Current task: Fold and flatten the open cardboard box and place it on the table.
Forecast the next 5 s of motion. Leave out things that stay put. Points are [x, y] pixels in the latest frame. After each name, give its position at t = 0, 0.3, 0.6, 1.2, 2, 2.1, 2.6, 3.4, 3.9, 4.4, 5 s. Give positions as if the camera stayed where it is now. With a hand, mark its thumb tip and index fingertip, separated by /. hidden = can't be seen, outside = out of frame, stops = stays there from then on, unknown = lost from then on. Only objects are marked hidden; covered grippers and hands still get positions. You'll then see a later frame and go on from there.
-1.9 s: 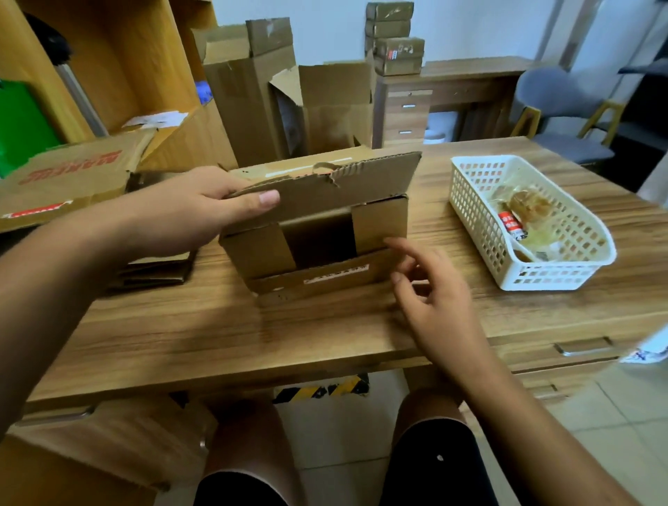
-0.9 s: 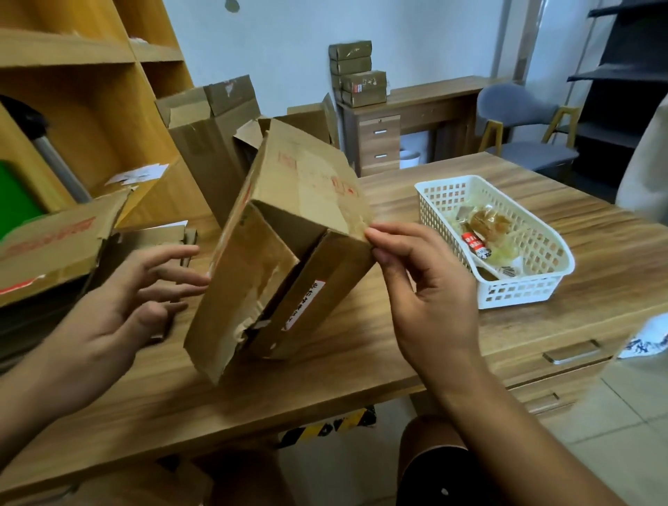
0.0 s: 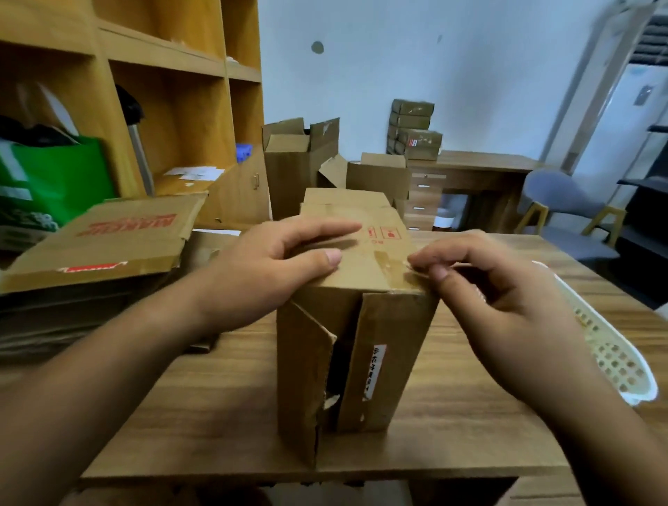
left hand: [344, 240]/[365, 213] [333, 253]/[358, 216] [329, 252]/[353, 220] [334, 254]/[357, 221] [328, 255]/[351, 227] [327, 256]/[351, 226] [328, 255]/[348, 229] [330, 256]/[350, 231] [330, 257]/[350, 230] [330, 255]/[350, 229] [337, 256]/[359, 232]
right hand: [431, 258]/[407, 258] [396, 232]/[375, 245] [386, 237]/[364, 247] [394, 223]/[370, 235] [389, 238]/[368, 254] [389, 237]/[363, 251] [386, 241]/[366, 256] [391, 239]/[368, 255] [389, 240]/[373, 258] [391, 240]/[368, 256] [398, 243]/[384, 256]

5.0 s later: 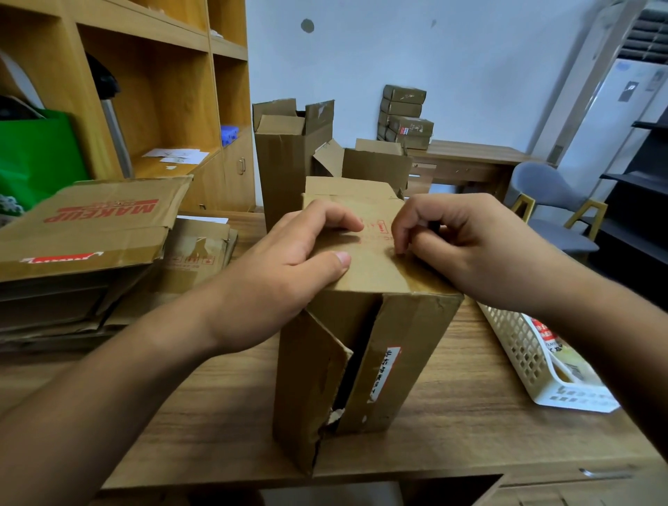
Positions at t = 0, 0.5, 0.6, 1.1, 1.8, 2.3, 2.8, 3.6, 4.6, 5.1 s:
strip of clear brownish packing tape: [423, 275] [423, 275] [423, 275] [423, 275] [423, 275] [423, 275] [423, 275] [419, 277] [430, 273] [453, 306]
right hand: [409, 236]/[394, 251] [418, 241]/[382, 250] [410, 239]/[385, 249] [416, 235]/[393, 246] [396, 245]/[392, 251] [397, 241]/[382, 249] [405, 236]/[388, 244] [401, 254]/[398, 253] [472, 262]/[457, 265] outside/[493, 439]

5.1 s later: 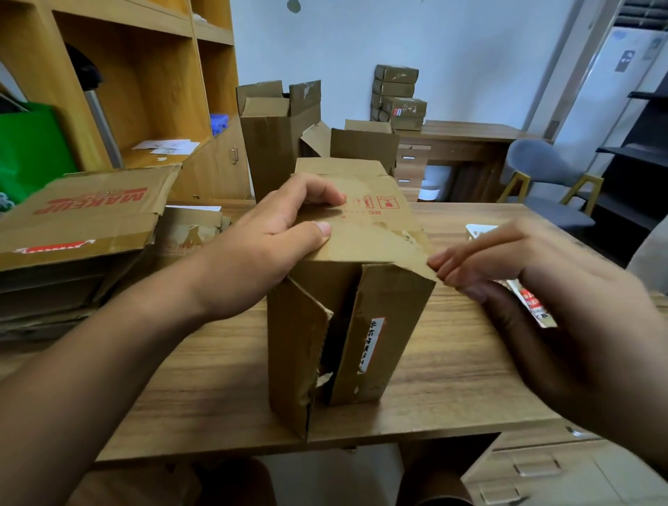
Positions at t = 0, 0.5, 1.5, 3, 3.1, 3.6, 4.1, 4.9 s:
brown cardboard box with red MAKEUP print: [347, 276] [349, 280] [347, 287] [348, 290] [348, 290] [344, 287] [343, 281] [355, 273]
strip of clear brownish packing tape: [428, 269] [430, 300] [404, 269] [388, 290] [388, 289] [398, 329] [452, 350] [552, 298]
left hand: [327, 222]/[350, 198] [323, 222]/[346, 199] [387, 244]/[372, 224] [382, 244]/[374, 227] [382, 243]/[374, 227] [372, 235]/[365, 219] [369, 233]/[361, 215] [378, 228]/[368, 209]
right hand: [500, 460]/[469, 392] [462, 345]/[440, 342] [386, 291]/[407, 249] [398, 282]/[399, 314] [398, 284]/[399, 312] [395, 336]/[405, 365] [466, 342]/[489, 342] [547, 302]/[530, 287]

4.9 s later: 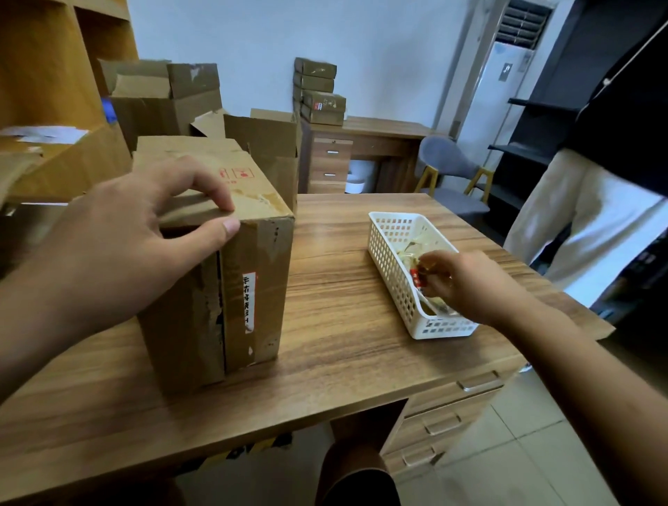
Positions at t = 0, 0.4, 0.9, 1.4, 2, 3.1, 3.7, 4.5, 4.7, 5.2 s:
brown cardboard box with red MAKEUP print: [217, 261] [213, 261] [191, 260] [212, 270] [220, 279] [246, 308] [252, 307] [248, 304] [244, 304] [252, 295]
left hand: [233, 212]/[231, 193] [238, 220]/[236, 200] [220, 254]/[208, 193] [199, 240]/[184, 180] [233, 167]/[209, 124] [243, 284]/[272, 264] [149, 225]/[253, 269] [195, 254]/[249, 256] [186, 254]/[243, 254] [205, 276]/[273, 261]
right hand: [428, 277]/[417, 265] [431, 241]/[422, 234] [258, 261]/[219, 219] [270, 252]/[291, 240] [341, 273]/[329, 237] [324, 329]/[338, 261] [343, 232]/[337, 244] [297, 308]/[337, 266] [297, 307]/[331, 261] [378, 300]/[364, 285]

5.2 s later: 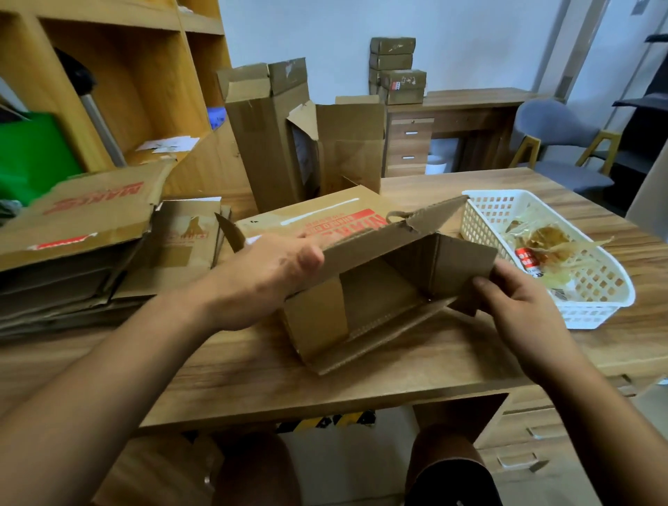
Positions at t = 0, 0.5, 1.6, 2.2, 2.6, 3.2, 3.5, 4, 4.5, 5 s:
brown cardboard box with red MAKEUP print: [350, 269] [344, 264] [341, 270] [348, 271] [353, 274] [361, 283] [366, 290] [353, 291] [332, 309] [333, 309]
left hand: [327, 242]/[374, 234] [314, 260]/[365, 237] [342, 301]/[390, 241] [358, 335]/[395, 242] [375, 258]/[399, 242] [382, 281]/[403, 254] [392, 290]/[410, 259] [402, 301]/[419, 270] [380, 303]/[396, 276] [360, 297]/[367, 263]
right hand: [475, 280]/[459, 263] [468, 276]/[487, 232] [308, 422]/[291, 350] [437, 293]/[457, 273] [437, 277]/[437, 255] [461, 298]/[453, 272] [482, 326]/[470, 293] [429, 244]/[415, 221] [391, 274]/[388, 252] [390, 278]/[391, 257]

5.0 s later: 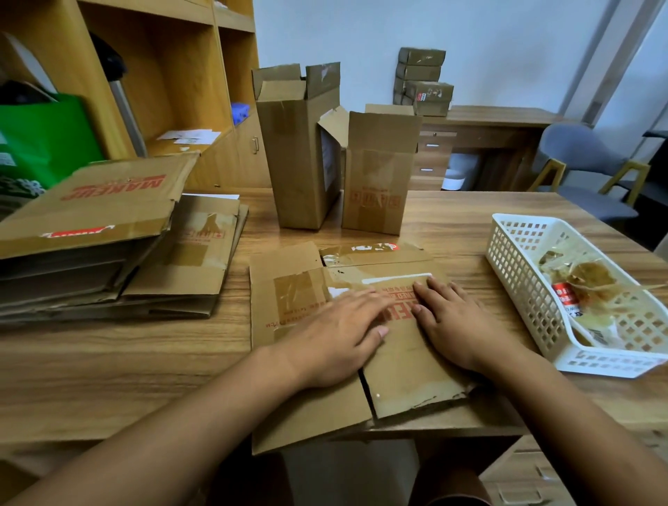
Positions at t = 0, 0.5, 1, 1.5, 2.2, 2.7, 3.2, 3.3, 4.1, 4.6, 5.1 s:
brown cardboard box with red MAKEUP print: [353, 329] [361, 332] [361, 326] [386, 318] [163, 177] [66, 155] [142, 236] [141, 242] [144, 249] [146, 252] [123, 204]
left hand: [385, 322]/[394, 285] [355, 331]/[345, 284] [344, 312]/[322, 271] [310, 294]/[274, 254] outside outside [81, 220]/[82, 219] [92, 229]/[93, 220] [119, 246]/[115, 221] [114, 249]/[115, 226] [173, 198]/[174, 178]
right hand: [415, 302]/[416, 279] [406, 313]/[414, 281] [410, 310]/[436, 291] [463, 304]/[462, 299] [291, 147]/[286, 132] [158, 123]/[158, 95] [194, 207]/[196, 191] [194, 221]/[189, 203] [155, 245]/[162, 227] [153, 246]/[163, 238] [289, 197]/[276, 171]

